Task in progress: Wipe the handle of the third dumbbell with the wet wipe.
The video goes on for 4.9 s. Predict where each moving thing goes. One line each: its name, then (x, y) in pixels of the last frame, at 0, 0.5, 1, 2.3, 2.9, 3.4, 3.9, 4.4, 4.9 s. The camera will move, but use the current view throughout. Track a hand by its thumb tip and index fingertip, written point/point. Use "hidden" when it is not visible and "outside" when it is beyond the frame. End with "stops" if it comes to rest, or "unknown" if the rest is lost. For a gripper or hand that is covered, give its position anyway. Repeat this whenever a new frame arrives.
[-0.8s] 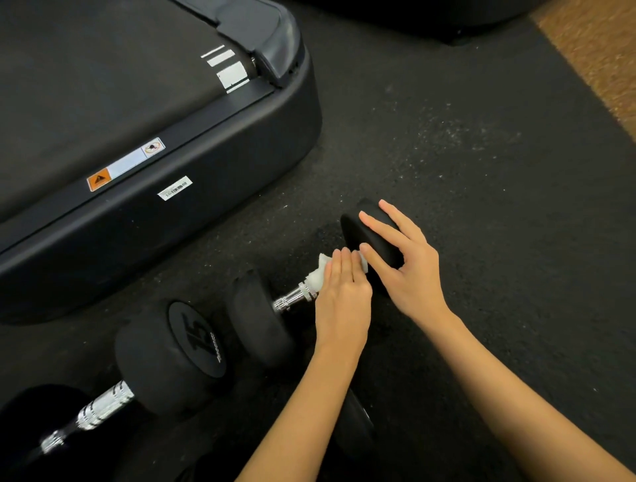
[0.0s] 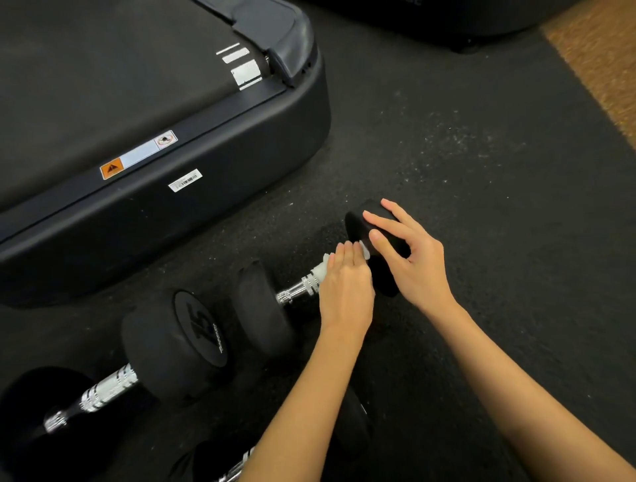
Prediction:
white wet wipe: (326, 266) (331, 270) (332, 270) (334, 265) (364, 261) (358, 261) (359, 263) (356, 262) (354, 250)
left hand: (359, 284)/(353, 251) (363, 304)/(362, 269) (362, 302)/(360, 268) (346, 281)/(351, 255) (359, 279)/(356, 255) (349, 279)/(348, 258) (360, 265)/(358, 247) (365, 263)/(357, 243) (357, 237)/(353, 242)

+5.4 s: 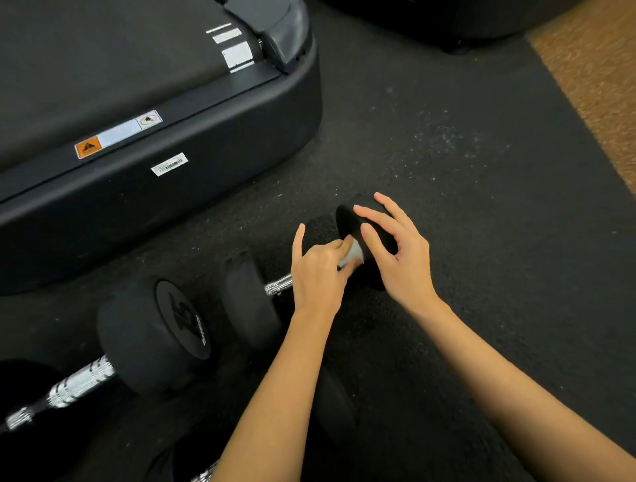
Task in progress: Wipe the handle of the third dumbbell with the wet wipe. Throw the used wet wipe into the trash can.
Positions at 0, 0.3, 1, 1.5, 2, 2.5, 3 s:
white wet wipe: (352, 253) (348, 247) (351, 248) (353, 246) (298, 266) (195, 306) outside
left hand: (355, 259)/(350, 236) (354, 238)/(353, 234) (333, 275)/(338, 247) (342, 279)/(344, 248) (321, 264)/(331, 253) (154, 274)/(196, 285) outside
right hand: (367, 225)/(360, 205) (366, 224)/(359, 205) (367, 226)/(360, 206) (366, 226)/(359, 205) (364, 228)/(357, 206) (216, 296)/(210, 266) outside

